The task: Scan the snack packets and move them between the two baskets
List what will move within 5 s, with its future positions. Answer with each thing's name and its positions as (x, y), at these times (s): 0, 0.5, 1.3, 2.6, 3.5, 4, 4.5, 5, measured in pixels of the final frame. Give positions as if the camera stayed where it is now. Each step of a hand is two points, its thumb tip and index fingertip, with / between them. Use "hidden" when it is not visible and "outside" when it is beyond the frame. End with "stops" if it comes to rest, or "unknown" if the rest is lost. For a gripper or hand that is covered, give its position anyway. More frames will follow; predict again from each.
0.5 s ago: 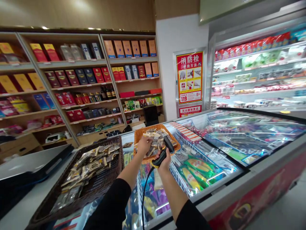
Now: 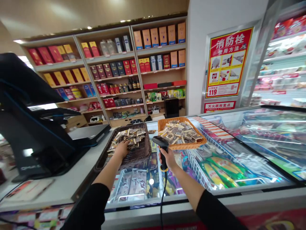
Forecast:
black and yellow barcode scanner: (162, 148) (164, 147) (162, 147) (180, 146) (173, 149) (155, 146) (155, 150) (158, 151)
small snack packet: (128, 142) (147, 129) (150, 134) (158, 127) hidden hidden hidden hidden
left hand: (130, 150)/(130, 141) (146, 130)/(147, 131) (150, 134)/(149, 137) (154, 130)/(159, 126) (150, 137)/(158, 132) (133, 149)/(135, 142) (137, 143)/(136, 141) (135, 145)/(139, 145)
right hand: (161, 148)/(160, 149) (161, 150)/(161, 151) (160, 154)/(161, 155) (177, 146)/(177, 148) (171, 150)/(168, 156) (151, 148)/(154, 152) (153, 150)/(156, 153) (156, 150)/(158, 151)

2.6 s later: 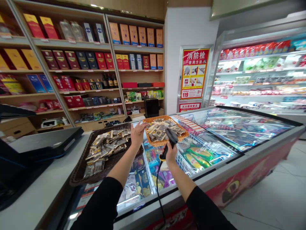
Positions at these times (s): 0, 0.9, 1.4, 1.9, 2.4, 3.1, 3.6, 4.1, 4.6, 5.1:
black and yellow barcode scanner: (170, 141) (164, 145) (146, 145) (146, 149) (150, 149) (150, 149) (149, 150) (142, 149) (143, 148) (173, 138)
small snack packet: hidden hidden hidden hidden (126, 149) (127, 156) (129, 151) (125, 135) (126, 134) (156, 132)
left hand: (144, 128)/(148, 124) (139, 137)/(146, 131) (120, 152)/(121, 145) (122, 145)/(121, 144) (122, 147)/(126, 147) (128, 156)/(119, 150) (131, 152)/(124, 153) (124, 136)/(122, 134) (123, 136)/(121, 135) (152, 133)/(157, 131)
right hand: (168, 141)/(167, 143) (163, 145)/(160, 152) (143, 147)/(146, 150) (145, 148)/(147, 151) (148, 148)/(148, 150) (147, 149)/(148, 150) (146, 149)/(148, 151) (141, 158)/(143, 157) (141, 156)/(143, 156) (173, 137)/(172, 139)

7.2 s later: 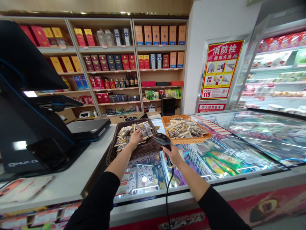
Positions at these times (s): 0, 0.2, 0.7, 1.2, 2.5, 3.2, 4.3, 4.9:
black and yellow barcode scanner: (164, 142) (174, 139) (195, 136) (194, 135) (173, 141) (167, 142) hidden (208, 137)
small snack packet: (146, 131) (146, 130) (182, 124) hidden hidden hidden hidden hidden
small snack packet: hidden hidden hidden hidden (145, 137) (147, 126) (168, 116) (186, 123)
left hand: (143, 130)/(144, 132) (143, 129)/(145, 130) (180, 129)/(185, 124) (170, 127)/(172, 120) (146, 140)/(143, 137) (149, 131)/(145, 131) (166, 120)/(168, 118) (189, 128)/(193, 126)
right hand: (162, 147)/(163, 150) (172, 140)/(171, 141) (193, 135)/(192, 139) (191, 135)/(189, 138) (172, 140)/(172, 144) (165, 144)/(165, 147) unknown

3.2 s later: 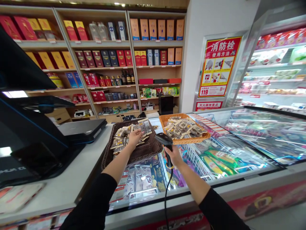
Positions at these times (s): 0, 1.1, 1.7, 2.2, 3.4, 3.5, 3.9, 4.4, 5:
black and yellow barcode scanner: (165, 144) hidden (207, 138) (190, 140) (164, 143) (163, 143) (164, 142) (166, 143) (163, 144)
small snack packet: (145, 127) (167, 117) (184, 123) hidden hidden hidden hidden hidden hidden
left hand: (146, 132)/(143, 132) (165, 121)/(166, 119) (187, 129)/(191, 126) (150, 143)/(151, 141) (147, 128)/(144, 128) (149, 129)/(144, 127) (147, 133)/(143, 128) (147, 127)/(144, 130) (144, 128)/(144, 129)

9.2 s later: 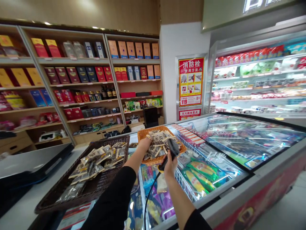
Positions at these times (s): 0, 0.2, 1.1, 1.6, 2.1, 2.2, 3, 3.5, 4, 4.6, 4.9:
black and yellow barcode scanner: (171, 151) (168, 151) (144, 165) (143, 166) (140, 166) (136, 168) (146, 162) (173, 152) (156, 158) (139, 164) (135, 167)
small snack packet: hidden hidden (112, 156) (113, 151) (115, 154) (115, 155) (119, 150) (150, 140) hidden hidden hidden
small snack packet: hidden hidden hidden hidden hidden hidden hidden hidden (116, 151) (102, 150) (114, 152)
left hand: (150, 143)/(153, 142) (144, 143)/(148, 140) (114, 162)/(114, 164) (112, 158)/(114, 158) (116, 157)/(114, 158) (114, 155)/(111, 159) (117, 152)/(119, 150) (148, 147)/(154, 142) (115, 156)/(120, 149) (100, 155)/(102, 156) (112, 152)/(114, 154)
right hand: (169, 151)/(167, 153) (166, 152)/(164, 154) (142, 165)/(144, 170) (141, 166)/(141, 169) (136, 169)/(138, 170) (133, 173)/(135, 175) (144, 163)/(145, 163) (170, 151)/(169, 151) (154, 159)/(154, 159) (136, 167)/(138, 169) (132, 174)/(134, 176)

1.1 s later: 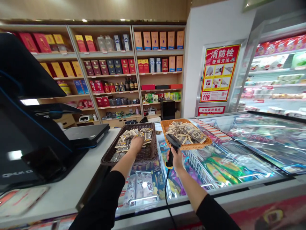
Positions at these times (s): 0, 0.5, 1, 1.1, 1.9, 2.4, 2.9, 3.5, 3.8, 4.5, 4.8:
black and yellow barcode scanner: (173, 147) (171, 148) (169, 147) (166, 148) (175, 145) (198, 141) (184, 143) (168, 145) (165, 147) stops
small snack packet: (142, 137) (143, 133) (146, 136) (146, 136) (149, 132) (173, 129) hidden hidden hidden hidden hidden
small snack packet: hidden hidden hidden hidden hidden hidden (146, 133) (135, 131) (145, 133) (148, 136) (148, 136)
left hand: (144, 142)/(143, 144) (143, 138)/(144, 139) (147, 138)/(144, 139) (145, 136)/(142, 139) (148, 134)/(149, 133) (172, 135)/(177, 131) (146, 137)/(149, 133) (134, 134)/(135, 135) (145, 133)/(144, 135) (146, 140)/(146, 137) (146, 140)/(146, 136)
right hand: (171, 146)/(171, 151) (170, 147)/(169, 150) (167, 149)/(167, 151) (165, 151)/(164, 153) (174, 144)/(173, 146) (197, 139)/(195, 140) (182, 143)/(180, 144) (167, 147)/(166, 149) (163, 151)/(164, 154) stops

